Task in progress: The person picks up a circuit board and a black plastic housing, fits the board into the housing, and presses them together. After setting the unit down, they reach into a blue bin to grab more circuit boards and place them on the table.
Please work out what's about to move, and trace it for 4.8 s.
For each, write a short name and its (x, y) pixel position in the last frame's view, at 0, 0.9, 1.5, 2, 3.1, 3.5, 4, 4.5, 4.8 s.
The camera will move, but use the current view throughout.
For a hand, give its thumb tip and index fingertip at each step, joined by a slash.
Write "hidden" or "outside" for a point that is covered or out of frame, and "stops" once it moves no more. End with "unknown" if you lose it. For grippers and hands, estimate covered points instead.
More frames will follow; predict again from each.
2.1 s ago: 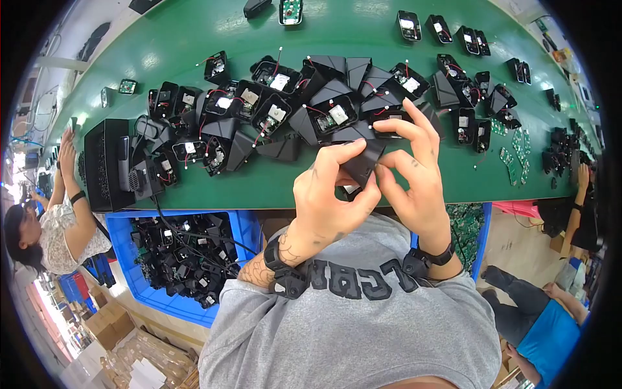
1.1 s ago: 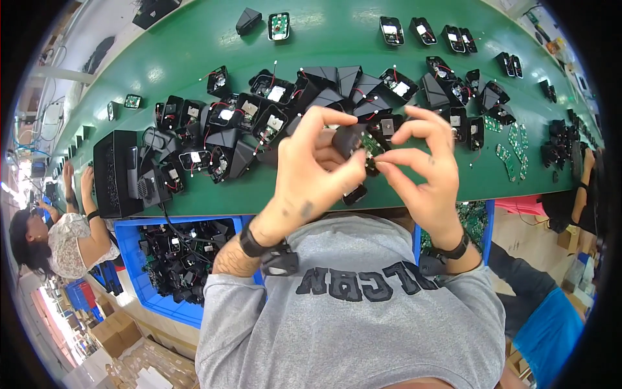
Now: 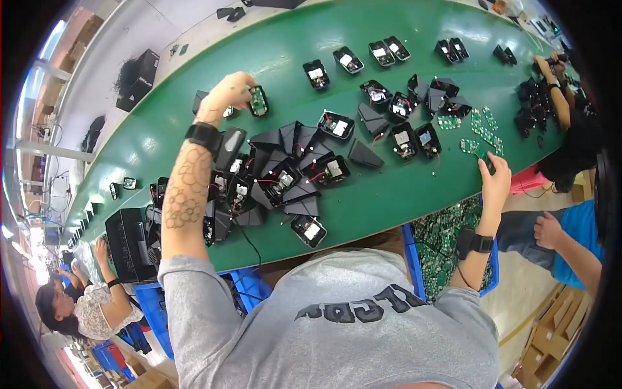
black housing with green circuit board: (258, 101) (230, 120) stops
black plastic housing: (316, 75) (328, 184) (329, 198) (336, 206) (335, 216) (314, 200) (328, 207) stops
green circuit board: (484, 158) (384, 217) (336, 224) (332, 207) (332, 216) (313, 200) (326, 207) stops
left hand: (248, 94)/(251, 87) (323, 172)/(332, 144) (325, 195)/(330, 165) (333, 223)/(325, 174) (337, 232)/(336, 186) (330, 218)/(311, 171) (323, 225)/(318, 183) stops
right hand: (483, 159)/(491, 151) (393, 199)/(390, 182) (351, 214)/(339, 200) (341, 191)/(331, 176) (333, 217)/(322, 191) (338, 216)/(320, 189) (336, 212)/(327, 205) (335, 206)/(323, 202) (337, 203)/(326, 200)

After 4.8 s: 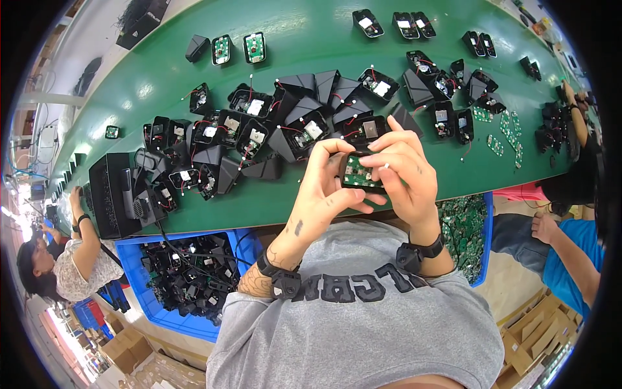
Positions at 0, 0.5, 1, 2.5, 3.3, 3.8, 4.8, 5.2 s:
black plastic housing: (364, 172) (355, 167) (355, 171) (350, 144) (275, 21) stops
green circuit board: (363, 173) (355, 170) (367, 179) (358, 152) (275, 21) stops
left hand: (360, 192)/(352, 145) (350, 183)/(335, 147) (361, 189)/(349, 154) (358, 161)/(336, 133) (262, 17)/(270, 2) (247, 54)/(248, 24) (194, 122)/(196, 98) (189, 129)/(192, 106)
right hand: (379, 169)/(368, 162) (376, 184)/(379, 195) (378, 188)/(377, 187) (369, 157)/(374, 149) (454, 195)/(472, 195) (420, 181)/(438, 177) (433, 177)/(437, 174) (489, 219)/(495, 219)

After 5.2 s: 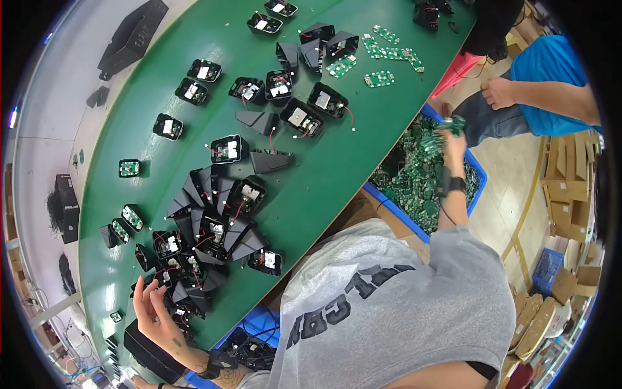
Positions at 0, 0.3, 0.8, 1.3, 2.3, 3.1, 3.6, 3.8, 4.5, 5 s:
handful of green circuit boards: (443, 135) (448, 86) (346, 83) stops
handful of green circuit boards: hidden hidden hidden hidden (429, 197) (432, 175) (458, 149) (475, 135) (386, 48) (377, 73)
left hand: (149, 292)/(138, 276) (150, 265)/(141, 246) (342, 272)/(351, 247) (407, 194)/(403, 174) (425, 193)/(410, 178) (440, 182)/(433, 163) (462, 167)/(459, 135) (474, 159)/(470, 116) (392, 65)/(366, 34) (408, 98)/(411, 68)
right hand: (445, 130)/(450, 124) (446, 81)/(439, 70) (406, 194)/(415, 160) (423, 180)/(440, 157) (447, 177)/(457, 171) (442, 172)/(440, 165) (473, 149)/(470, 133) (493, 135)/(488, 111) (395, 40)/(390, 35) (444, 92)/(438, 85)

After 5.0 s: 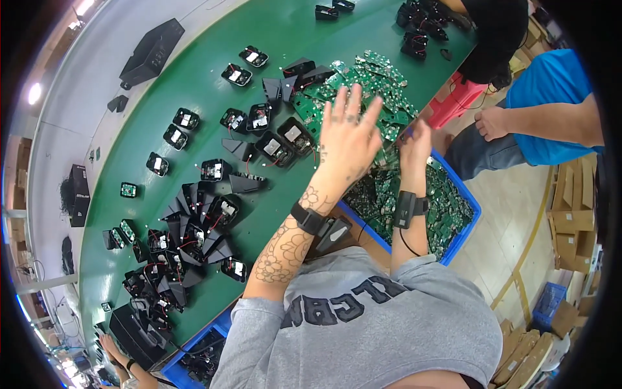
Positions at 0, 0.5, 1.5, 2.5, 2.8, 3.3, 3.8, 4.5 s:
black plastic housing: (157, 164) (157, 164) (157, 164) (157, 164) (158, 173) (157, 264) (171, 280) (174, 273)
green circuit board: hidden hidden hidden (248, 179) (220, 195) (204, 213) (226, 228) (207, 262)
left hand: (375, 130)/(377, 100) (371, 159)/(373, 134) (141, 273)/(124, 254) (129, 178)/(121, 187) (163, 167)/(155, 164) (156, 262)/(156, 227) (183, 274)/(166, 250) (184, 269)/(172, 244)
right hand: (426, 122)/(422, 115) (403, 128)/(408, 121) (403, 77)/(406, 77) (254, 181)/(241, 168) (225, 207)/(209, 177) (209, 217)/(193, 190) (230, 237)/(223, 218) (214, 286)/(209, 251)

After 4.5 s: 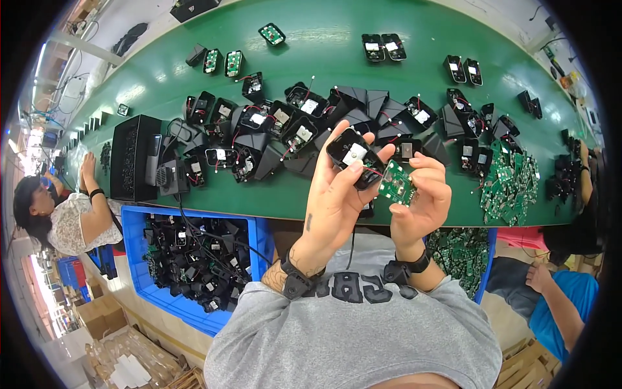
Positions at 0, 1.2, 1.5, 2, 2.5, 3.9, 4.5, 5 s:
black plastic housing: (355, 159) (360, 170) (342, 149) (333, 141) (389, 147) (366, 123) (375, 131) (369, 135)
green circuit board: (398, 184) (372, 170) (364, 163) (348, 151) (385, 157) (356, 138) (368, 145) (372, 152)
left hand: (358, 163)/(346, 124) (372, 178)/(357, 131) (359, 173)/(342, 121) (344, 140)/(352, 109) (389, 175)/(385, 119) (366, 141)/(349, 107) (383, 152)/(360, 119) (368, 163)/(346, 132)
right hand: (374, 208)/(413, 179) (369, 187)/(390, 167) (360, 179)/(383, 162) (371, 184)/(360, 153) (388, 166)/(392, 130) (411, 166)/(410, 147) (394, 164)/(399, 150) (386, 171)/(380, 154)

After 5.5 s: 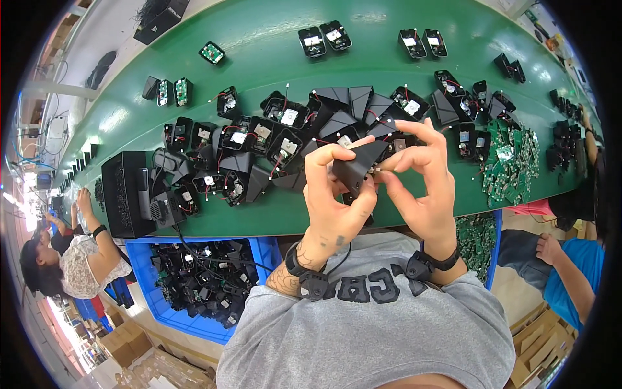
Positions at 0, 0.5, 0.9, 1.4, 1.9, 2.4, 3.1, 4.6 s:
black plastic housing: (358, 165) (362, 168) (360, 166) (358, 168) (360, 172) (370, 174) (372, 168) (369, 186)
green circuit board: (373, 170) (362, 170) (360, 168) (372, 171) hidden hidden hidden (369, 185)
left hand: (369, 178)/(344, 149) (363, 176)/(339, 142) (358, 175)/(332, 145) (368, 182)/(343, 153) (373, 185)/(353, 154) (376, 201)/(367, 150) (383, 193)/(362, 140) (354, 176)/(371, 166)
right hand: (389, 176)/(394, 168) (391, 183)/(389, 153) (385, 192)/(380, 180) (385, 179)/(401, 168) (387, 180)/(402, 184) (393, 186)/(404, 191) (390, 175)/(405, 193) (401, 205)/(392, 195)

